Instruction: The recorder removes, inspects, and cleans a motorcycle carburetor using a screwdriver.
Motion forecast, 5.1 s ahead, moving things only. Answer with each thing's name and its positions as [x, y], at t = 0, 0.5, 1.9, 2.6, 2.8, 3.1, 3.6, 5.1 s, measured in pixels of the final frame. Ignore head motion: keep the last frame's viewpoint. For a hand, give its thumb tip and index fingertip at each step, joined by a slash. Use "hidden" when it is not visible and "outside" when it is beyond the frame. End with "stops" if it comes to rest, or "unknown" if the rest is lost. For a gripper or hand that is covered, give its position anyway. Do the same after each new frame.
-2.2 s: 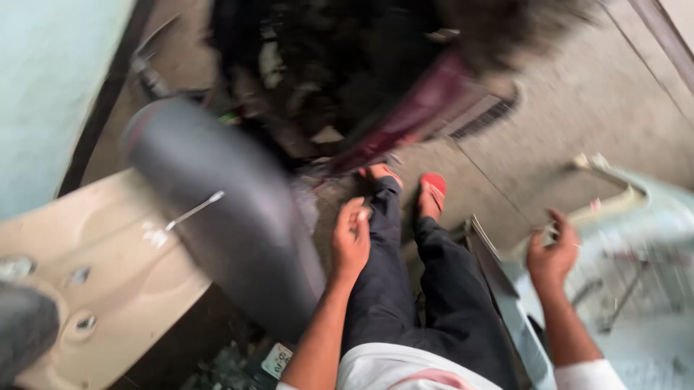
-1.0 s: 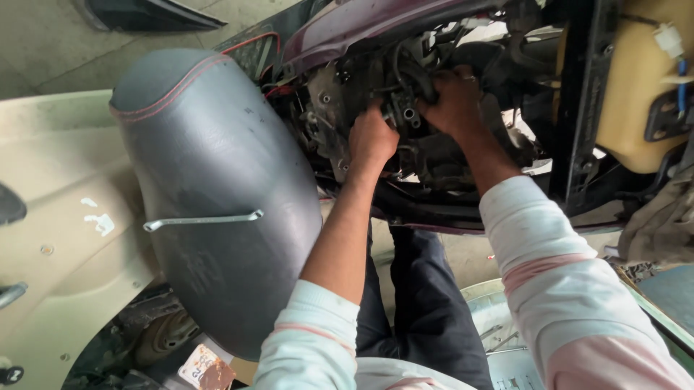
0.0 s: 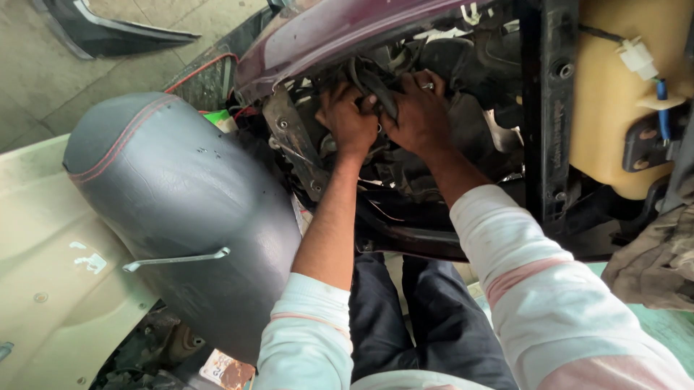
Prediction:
left hand: [373, 99]/[368, 93] [373, 96]/[368, 94] [372, 149]/[352, 111] [366, 150]/[352, 111] [369, 147]/[352, 112] [368, 147]/[348, 113] [394, 170]/[375, 151] [399, 178]/[384, 141]
right hand: [384, 111]/[388, 101] [384, 115]/[388, 103] [384, 115]/[388, 99] [385, 113]/[395, 102] [383, 118]/[389, 97] [385, 120]/[388, 100] [401, 125]/[409, 109] [416, 126]/[398, 106]

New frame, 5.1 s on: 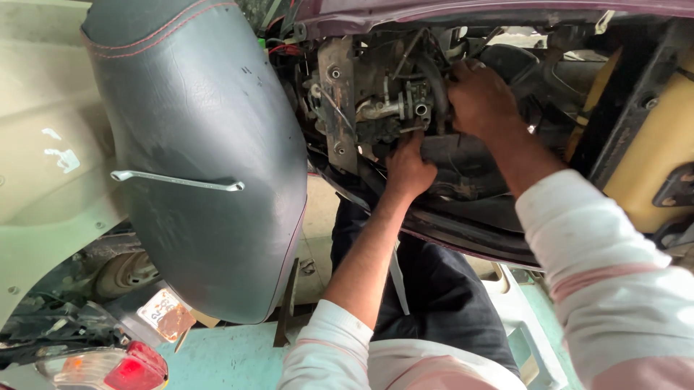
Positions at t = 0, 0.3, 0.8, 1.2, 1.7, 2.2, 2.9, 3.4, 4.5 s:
curved black rubber hose: [433, 76] [433, 76] [433, 76] [433, 76] [433, 76] [453, 72] [439, 85] stops
left hand: [424, 162]/[420, 122] [425, 161]/[420, 124] [424, 152]/[418, 127] [434, 140]/[405, 89] [434, 126]/[420, 76] [435, 123]/[423, 77] [437, 122]/[420, 79] stops
right hand: [458, 117]/[448, 92] [454, 117]/[448, 94] [454, 109]/[447, 88] [426, 114]/[450, 84] [434, 107]/[467, 68] [452, 107]/[465, 78] [462, 103]/[451, 86] [461, 113]/[461, 98] [435, 100]/[458, 62]

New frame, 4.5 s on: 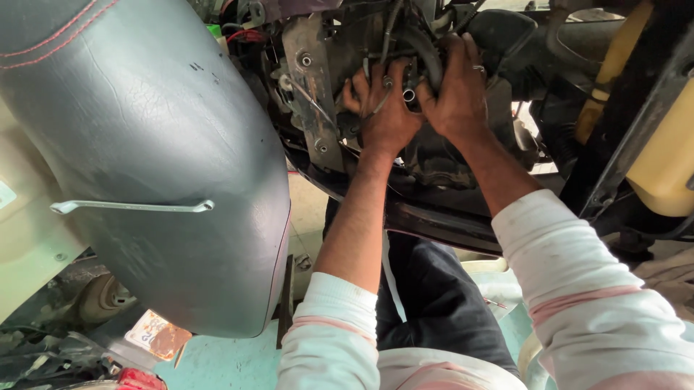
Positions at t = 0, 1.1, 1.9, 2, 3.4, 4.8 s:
metal carburetor: [410, 86] hidden [420, 87] [421, 88] [419, 84] [423, 75]
left hand: [431, 102]/[405, 61] [430, 111]/[443, 90] [434, 75]/[432, 70] [427, 76]/[429, 74] [440, 66]/[441, 61] [439, 53]/[446, 43]
right hand: [424, 82]/[448, 36] [425, 162]/[433, 101] [433, 86]/[443, 96] [433, 89]/[442, 91] [427, 82]/[431, 104] [430, 74]/[434, 103]

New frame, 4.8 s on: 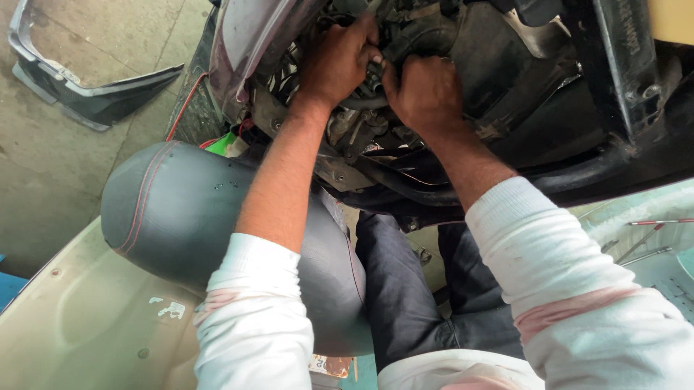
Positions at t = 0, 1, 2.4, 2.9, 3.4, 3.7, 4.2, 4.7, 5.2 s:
metal carburetor: [375, 74] [378, 71] [384, 63] [390, 62] [391, 67] [386, 65] [378, 77] [357, 114] [357, 114]
left hand: [376, 45]/[374, 34] [370, 43]/[366, 37] [369, 47]/[368, 32] [370, 63]/[377, 29] [381, 68]/[354, 43] [379, 83]/[359, 39] [374, 73]/[355, 28] [383, 143]/[336, 130] [382, 137]/[344, 117]
right hand: [383, 66]/[408, 85] [394, 49]/[404, 74] [387, 42]/[406, 66] [384, 36]/[405, 58] [380, 37]/[405, 53] [383, 44]/[397, 43] [383, 79]/[381, 63] [390, 87]/[402, 87] [390, 86]/[401, 76]

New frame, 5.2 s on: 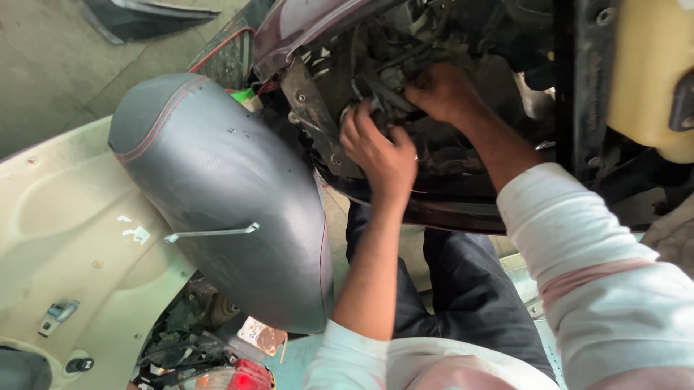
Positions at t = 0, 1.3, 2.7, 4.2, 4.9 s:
metal carburetor: [384, 95] [393, 92] stops
curved black rubber hose: [386, 92] [386, 92] [386, 92] [409, 50] [405, 57]
left hand: [391, 128]/[367, 100] [407, 114]/[382, 73] [402, 111]/[377, 74] [399, 112]/[377, 72] [397, 117]/[377, 71]
right hand: [408, 92]/[419, 88] [421, 58]/[429, 76] [433, 103]/[421, 84] [418, 94]/[431, 90] [416, 93]/[429, 87]

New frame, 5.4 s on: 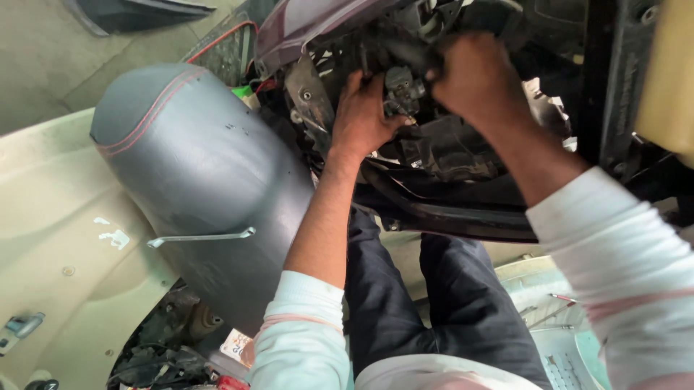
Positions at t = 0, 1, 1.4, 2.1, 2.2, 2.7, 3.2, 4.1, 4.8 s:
left hand: [404, 122]/[381, 73] [408, 123]/[385, 72] [406, 123]/[383, 71] [409, 119]/[391, 54] [405, 118]/[392, 56] [398, 115]/[390, 58] [400, 110]/[391, 59] [416, 137]/[385, 75] [419, 112]/[398, 64]
right hand: [431, 73]/[439, 61] [449, 73]/[434, 32] [436, 64]/[435, 35] [441, 70]/[424, 54] [441, 72]/[428, 56] [441, 75]/[425, 57] [427, 68]/[424, 61] [438, 64]/[421, 51] [434, 61]/[427, 56]

